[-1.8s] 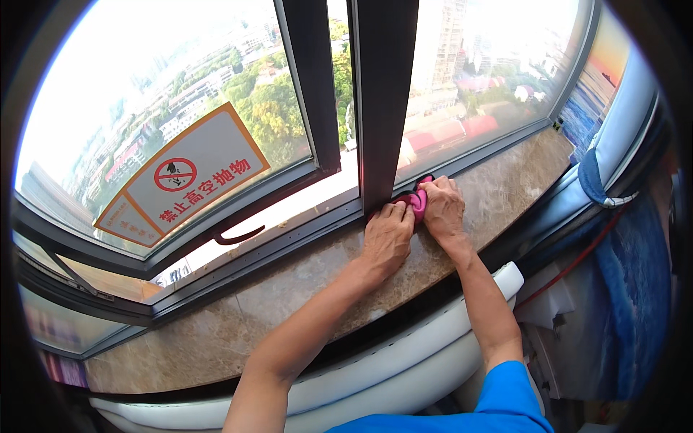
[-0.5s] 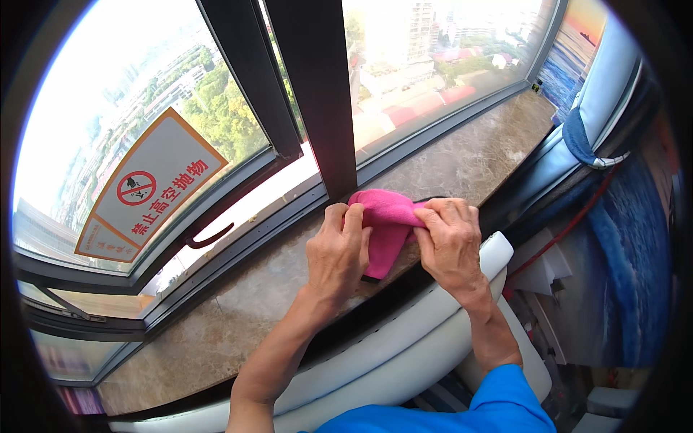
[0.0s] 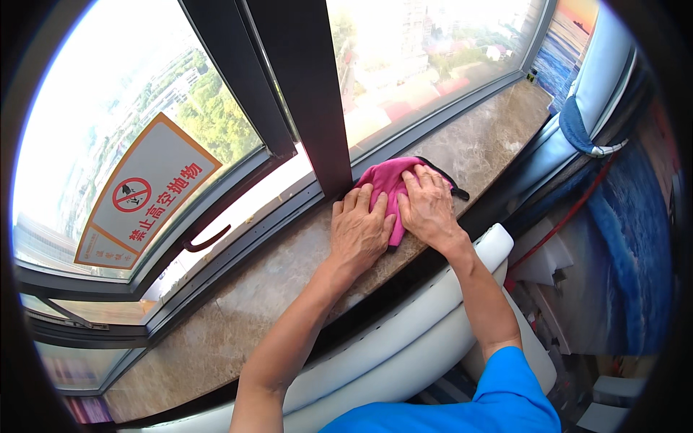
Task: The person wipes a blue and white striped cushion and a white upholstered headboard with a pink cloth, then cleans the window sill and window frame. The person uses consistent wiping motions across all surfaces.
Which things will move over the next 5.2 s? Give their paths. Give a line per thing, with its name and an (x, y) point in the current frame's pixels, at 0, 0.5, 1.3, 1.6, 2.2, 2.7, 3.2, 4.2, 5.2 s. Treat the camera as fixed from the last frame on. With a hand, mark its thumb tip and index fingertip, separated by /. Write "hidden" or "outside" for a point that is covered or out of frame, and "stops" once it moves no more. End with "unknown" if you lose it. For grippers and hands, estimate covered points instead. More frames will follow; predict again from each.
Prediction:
pink cloth with black trim: (394, 195) (397, 206) (431, 182) (382, 217) (279, 302) (294, 288) (247, 321) (201, 356) (194, 417)
left hand: (389, 218)/(382, 196) (399, 237)/(392, 209) (432, 208)/(419, 175) (378, 249)/(364, 209) (282, 330)/(260, 298) (303, 311)/(284, 289) (257, 340)/(239, 322) (211, 374)/(195, 350) (210, 430)/(184, 417)
right hand: (399, 195)/(406, 174) (403, 209)/(408, 185) (441, 198)/(452, 176) (391, 234)/(402, 206) (292, 319)/(291, 292) (337, 297)/(316, 278) (283, 331)/(265, 324) (231, 365)/(208, 360) (217, 426)/(197, 420)

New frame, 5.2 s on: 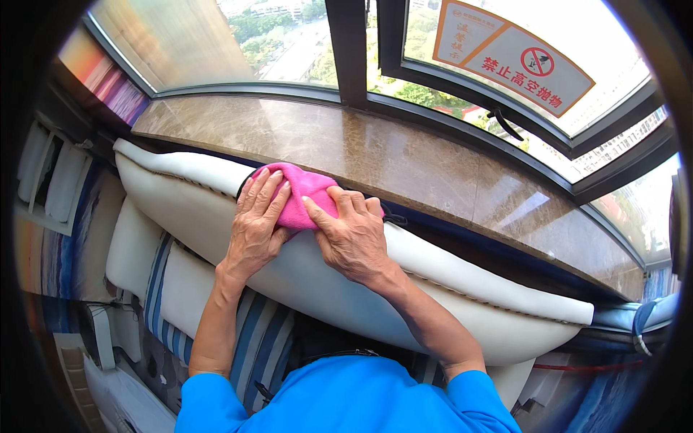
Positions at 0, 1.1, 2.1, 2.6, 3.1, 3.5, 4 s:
pink cloth with black trim: (303, 197) (490, 286) (545, 316) (541, 332) (456, 361) (458, 357) (446, 353)
left hand: (286, 225)/(287, 185) (464, 298)/(486, 282) (515, 332)/(536, 325) (527, 351)/(543, 342) (436, 375)/(446, 373) (449, 369)/(463, 365) (433, 367)/(446, 363)
right hand: (319, 230)/(310, 202) (490, 305)/(502, 292) (538, 336)/(550, 326) (536, 348)/(542, 341) (450, 354)/(448, 350) (449, 350)/(444, 340) (450, 356)/(442, 342)

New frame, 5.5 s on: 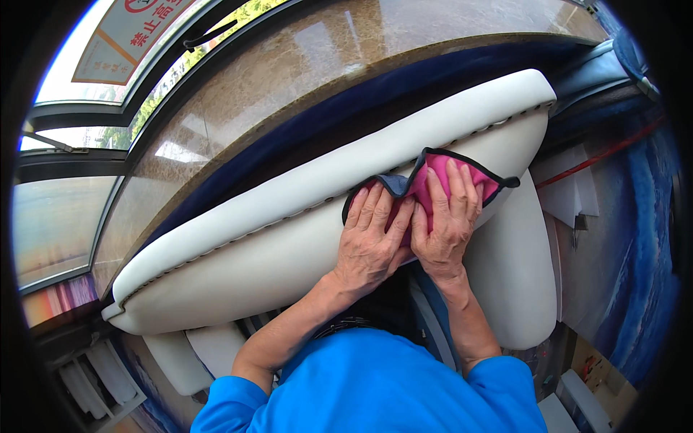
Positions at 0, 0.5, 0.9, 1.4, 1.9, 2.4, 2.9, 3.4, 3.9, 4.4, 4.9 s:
pink cloth with black trim: (423, 195) (329, 234) (309, 249) (172, 266) (183, 254) (138, 275) (144, 290) (157, 291) (194, 300) (182, 301) (230, 305)
left hand: (408, 245)/(412, 202) (335, 267)/(325, 249) (320, 280)/(299, 254) (202, 281)/(160, 271) (204, 270)/(170, 254) (147, 278)/(125, 273) (160, 289)/(141, 291) (169, 292)/(152, 291) (207, 299)/(189, 300) (192, 299)/(176, 299) (238, 303)/(221, 302)
right hand: (419, 206)/(432, 174) (334, 258)/(321, 234) (315, 262)/(303, 236) (178, 262)/(149, 243) (197, 245)/(164, 226) (147, 269)/(124, 261) (148, 287)/(136, 290) (167, 289)/(152, 292) (207, 303)/(192, 304) (200, 306)/(187, 307) (246, 310)/(232, 312)

